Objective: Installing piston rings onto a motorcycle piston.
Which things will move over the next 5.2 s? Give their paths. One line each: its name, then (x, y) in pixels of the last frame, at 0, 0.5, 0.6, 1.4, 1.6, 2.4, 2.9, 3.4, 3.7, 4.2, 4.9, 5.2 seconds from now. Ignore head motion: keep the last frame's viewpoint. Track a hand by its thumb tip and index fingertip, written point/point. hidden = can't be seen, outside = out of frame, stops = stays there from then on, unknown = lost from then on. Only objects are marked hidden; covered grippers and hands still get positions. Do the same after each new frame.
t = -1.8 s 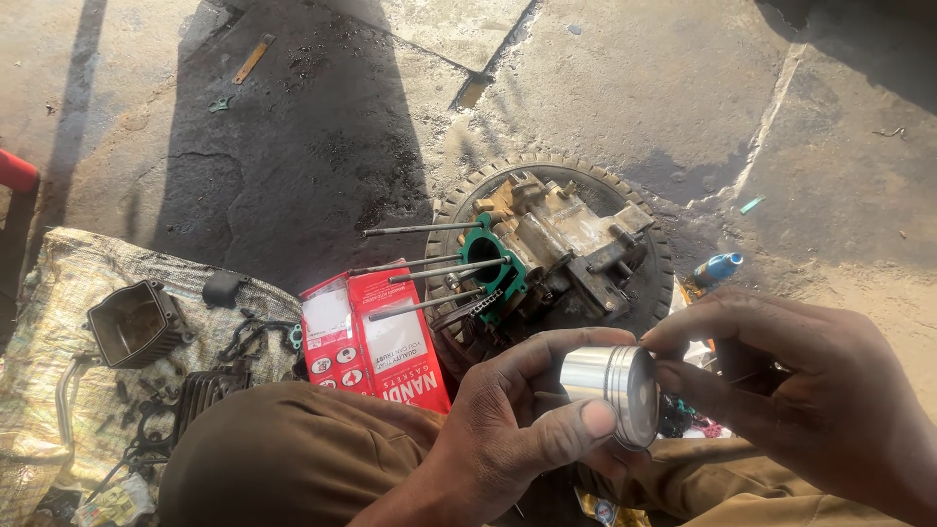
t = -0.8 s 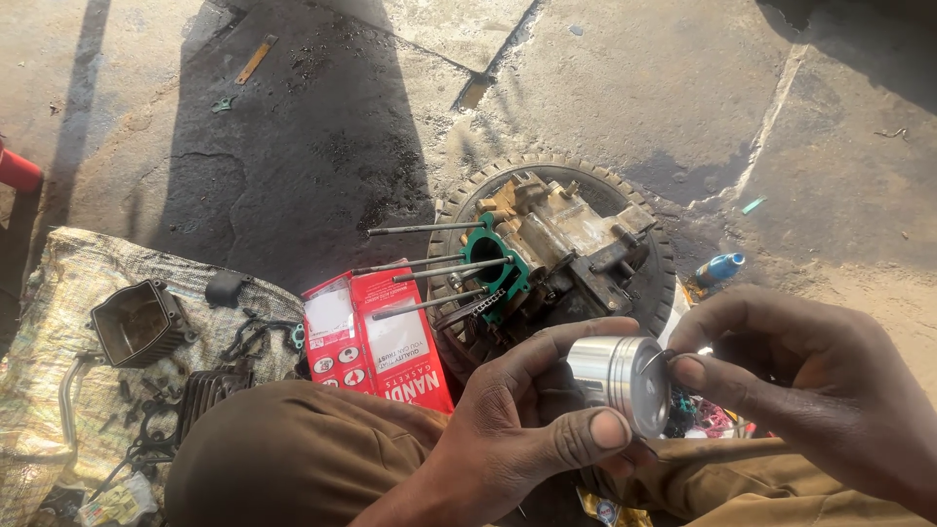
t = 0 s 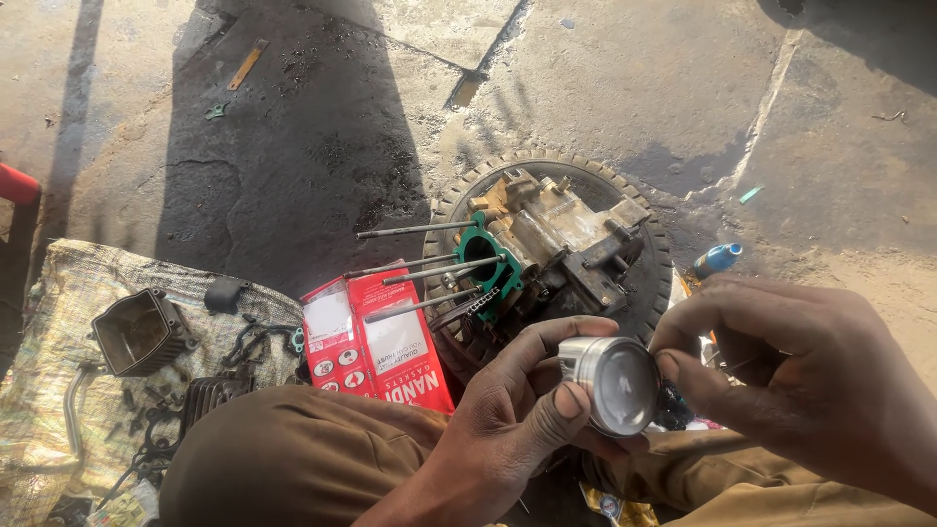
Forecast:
silver motorcycle piston: (608, 382) (604, 376) (610, 390) (617, 390) (622, 399) (640, 462) (639, 467) (623, 408) (618, 404) (605, 400) (607, 427) (578, 385)
thin steel piston ring: (624, 386) (617, 377) (623, 391) (629, 393) (636, 405) (662, 480) (662, 488) (643, 410) (636, 405) hidden hidden hidden
left hand: (571, 382)/(606, 329) (562, 371)/(598, 320) (580, 398)/(612, 336) (594, 422)/(606, 328) (594, 429)/(610, 335) (612, 492)/(660, 398) (614, 494)/(660, 392) (616, 473)/(605, 351) (619, 469)/(594, 349) (596, 432)/(612, 378) (580, 398)/(628, 401) (597, 413)/(585, 348)
right hand: (674, 376)/(668, 352) (672, 373)/(666, 338) (674, 370)/(665, 328) (680, 371)/(675, 338) (684, 388)/(678, 352) (698, 452)/(692, 427) (686, 450)/(684, 433) (669, 494)/(638, 357) (646, 475)/(636, 346) (649, 464)/(625, 362) (660, 465)/(617, 379) (718, 364)/(685, 295)

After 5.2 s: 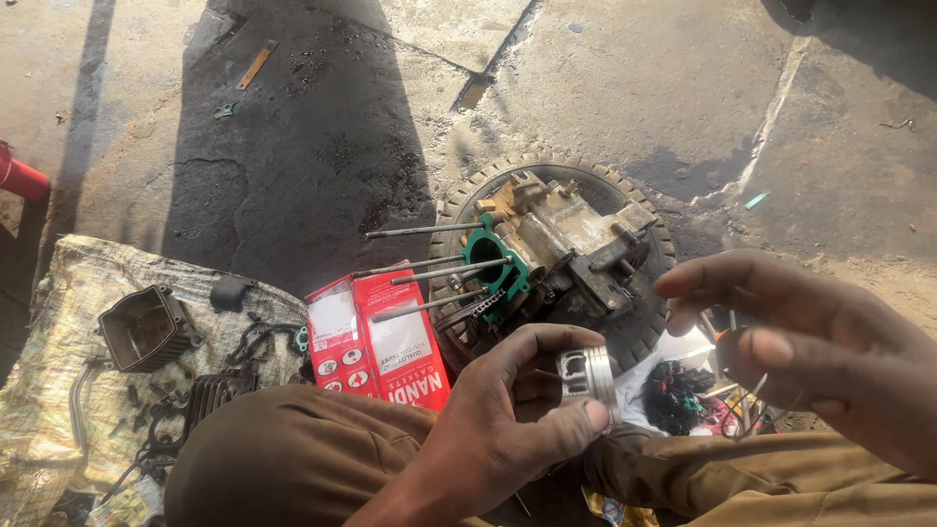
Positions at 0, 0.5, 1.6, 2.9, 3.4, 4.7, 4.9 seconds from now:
silver motorcycle piston: (589, 385) (620, 395) (597, 389) (584, 415) (584, 411) (604, 391) (603, 393)
dark thin piston ring: hidden (674, 388) (661, 394) (642, 392) (645, 410) (648, 393) (656, 398)
thin metal piston ring: hidden (687, 366) (671, 388) hidden (738, 341) (679, 379) (696, 386)
left hand: (608, 412)/(595, 348) (626, 445)/(628, 351) (626, 425)/(616, 357) (621, 454)/(608, 378) (623, 448)/(612, 382) (604, 405)/(605, 357) (602, 405)/(603, 359)
right hand: (730, 366)/(697, 297) (694, 332)/(647, 304) (673, 345)/(630, 331) (692, 340)/(638, 312) (762, 306)/(699, 283) (717, 330)/(687, 369) (725, 354)/(699, 395)

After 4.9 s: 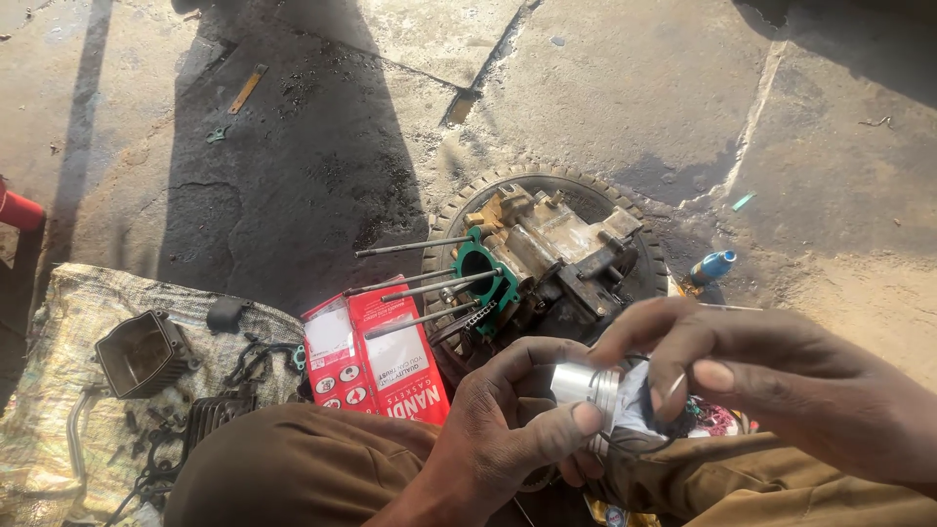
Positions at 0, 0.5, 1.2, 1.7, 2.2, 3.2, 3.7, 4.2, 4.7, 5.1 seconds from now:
silver motorcycle piston: (587, 395) (588, 386) (592, 388) (591, 390) (593, 396) (592, 402) (594, 405) (590, 404) (564, 371) (581, 388)
dark thin piston ring: (638, 398) (641, 395) (641, 389) (629, 394) (628, 401) (629, 411) (630, 414) (622, 415) (584, 375) (593, 389)
thin metal piston ring: (676, 385) (662, 367) (647, 347) (643, 331) (638, 311) (636, 319) (635, 323) (628, 318) (610, 297) (608, 309)
left hand: (584, 407)/(587, 362) (592, 416)/(593, 348) (595, 438)/(591, 345) (604, 438)/(589, 351) (617, 441)/(597, 357) (601, 424)/(601, 361) (606, 436)/(599, 367) (584, 420)/(602, 363) (532, 363)/(564, 326) (549, 367)/(587, 340)
right hand: (703, 353)/(679, 394) (708, 345)/(681, 333) (679, 358)/(665, 346) (663, 381)/(644, 358) (655, 389)/(641, 355) (659, 398)/(637, 363) (659, 402)/(640, 367) (647, 404)/(640, 365) (614, 369)/(614, 332) (619, 371)/(613, 350)

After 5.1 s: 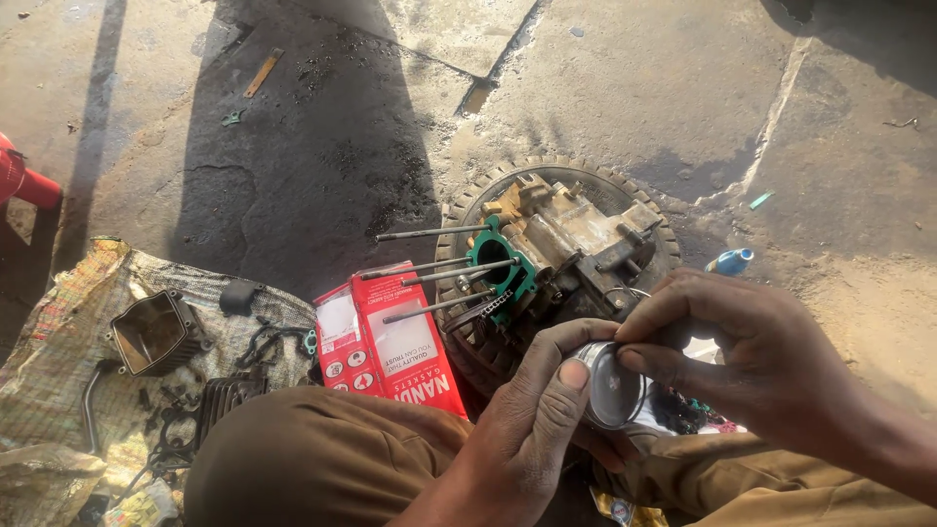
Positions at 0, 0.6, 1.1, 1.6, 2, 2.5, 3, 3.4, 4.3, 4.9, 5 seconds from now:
silver motorcycle piston: (602, 382) (591, 368) (596, 379) (602, 388) (624, 428) (635, 467) (629, 468) (625, 466) (627, 474) stops
dark thin piston ring: (613, 384) (598, 370) (618, 384) (623, 393) (646, 444) (657, 485) (654, 485) (652, 483) (653, 491) stops
thin metal piston ring: (630, 303) (622, 295) (631, 302) (695, 374) (679, 382) (657, 394) (656, 389) (656, 384) (656, 393) (646, 397) (646, 396)
left hand: (571, 360)/(608, 334) (531, 338)/(592, 321) (573, 361)/(603, 340) (588, 379)/(605, 353) (614, 446)/(634, 392) (614, 487)/(654, 446) (606, 491)/(654, 433) (619, 503)/(651, 428) (617, 515)/(647, 438) stops
right hand: (640, 366)/(634, 345) (629, 359)/(625, 329) (638, 366)/(633, 341) (644, 380)/(635, 348) (686, 428)/(669, 386) (697, 489)/(679, 439) (687, 487)/(674, 434) (680, 478)/(677, 441) (680, 481)/(673, 442) stops

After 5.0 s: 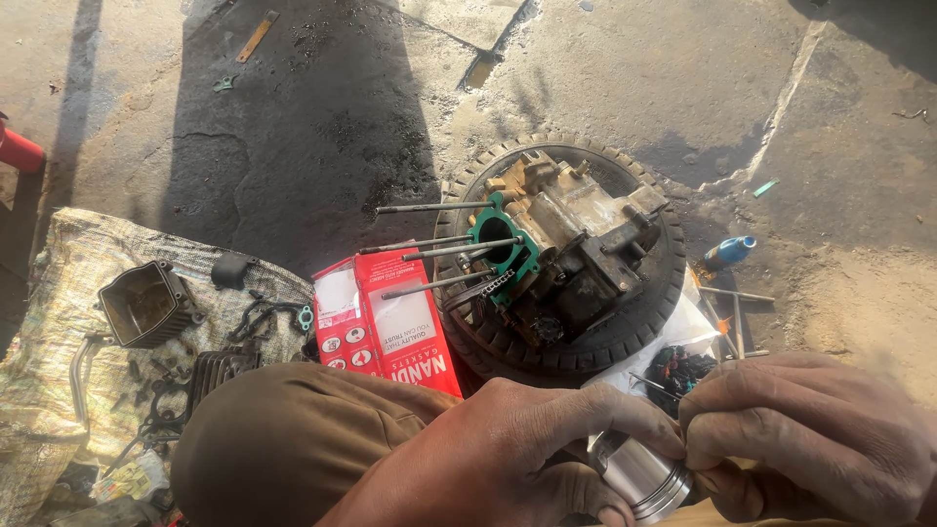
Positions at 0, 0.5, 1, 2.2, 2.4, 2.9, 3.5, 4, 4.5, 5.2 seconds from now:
silver motorcycle piston: (641, 474) (643, 474) (640, 470) (637, 387) (645, 366) (613, 370) (605, 369) (606, 364) (619, 374) (619, 380)
dark thin piston ring: (663, 493) (666, 492) (662, 489) (659, 387) hidden hidden hidden hidden hidden hidden
thin metal piston ring: (659, 389) (664, 387) (664, 386) hidden hidden hidden (657, 353) (668, 379) (665, 379) (660, 383)
left hand: (629, 513)/(663, 441) (628, 512)/(665, 438) (618, 510)/(660, 425) (647, 453)/(621, 331) (652, 469)/(619, 297) (627, 426)/(586, 317) (612, 385)/(608, 323) (627, 399)/(612, 321) (640, 414)/(627, 333) (656, 418)/(631, 337)
right hand: (687, 478)/(686, 444) (705, 493)/(685, 445) (692, 470)/(683, 437) (653, 450)/(637, 343) (686, 395)/(656, 365) (689, 363)/(673, 383) (703, 314)/(667, 310) (675, 365)/(656, 346) (679, 376)/(661, 350) (677, 367)/(668, 338)

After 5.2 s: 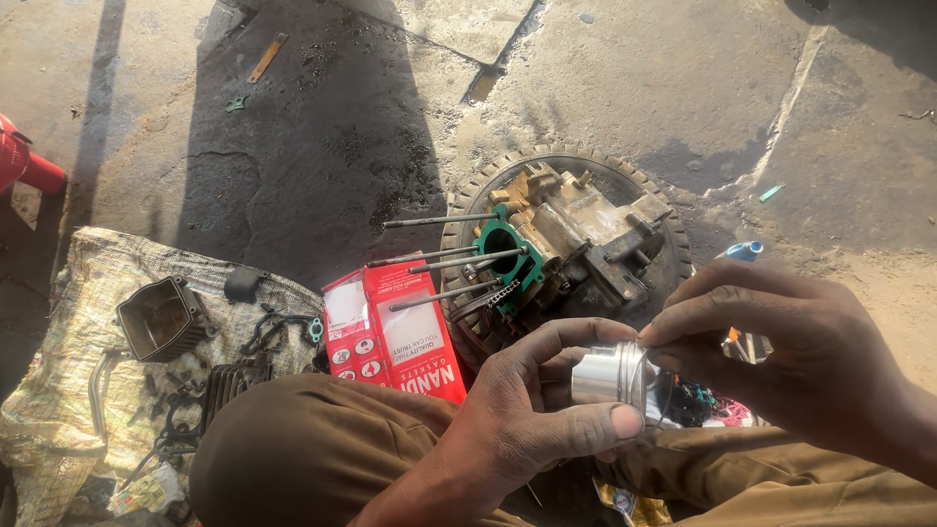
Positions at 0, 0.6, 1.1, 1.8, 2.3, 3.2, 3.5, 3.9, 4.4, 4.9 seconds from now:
silver motorcycle piston: (609, 381) (609, 392) (612, 397) (620, 408) (604, 388) (605, 374) (602, 367) (608, 362) (621, 390) (636, 425)
thin metal piston ring: (653, 384) (648, 403) (645, 406) (653, 412) (631, 396) (634, 383) (630, 375) (628, 367) (650, 398) (671, 438)
left hand: (641, 415)/(623, 339) (642, 425)/(624, 358) (638, 426)/(625, 361) (631, 442)/(636, 353) (605, 410)/(624, 344) (609, 382)/(618, 341) (596, 367)/(616, 362) (600, 377)/(612, 326) (652, 461)/(642, 364) (670, 502)/(654, 380)
right hand: (669, 368)/(659, 340) (671, 405)/(642, 369) (675, 406)/(649, 370) (674, 401)/(653, 362) (677, 378)/(663, 353) (665, 367)/(657, 344) (660, 372)/(657, 347) (663, 362)/(664, 353) (681, 378)/(672, 352) (703, 419)/(684, 374)

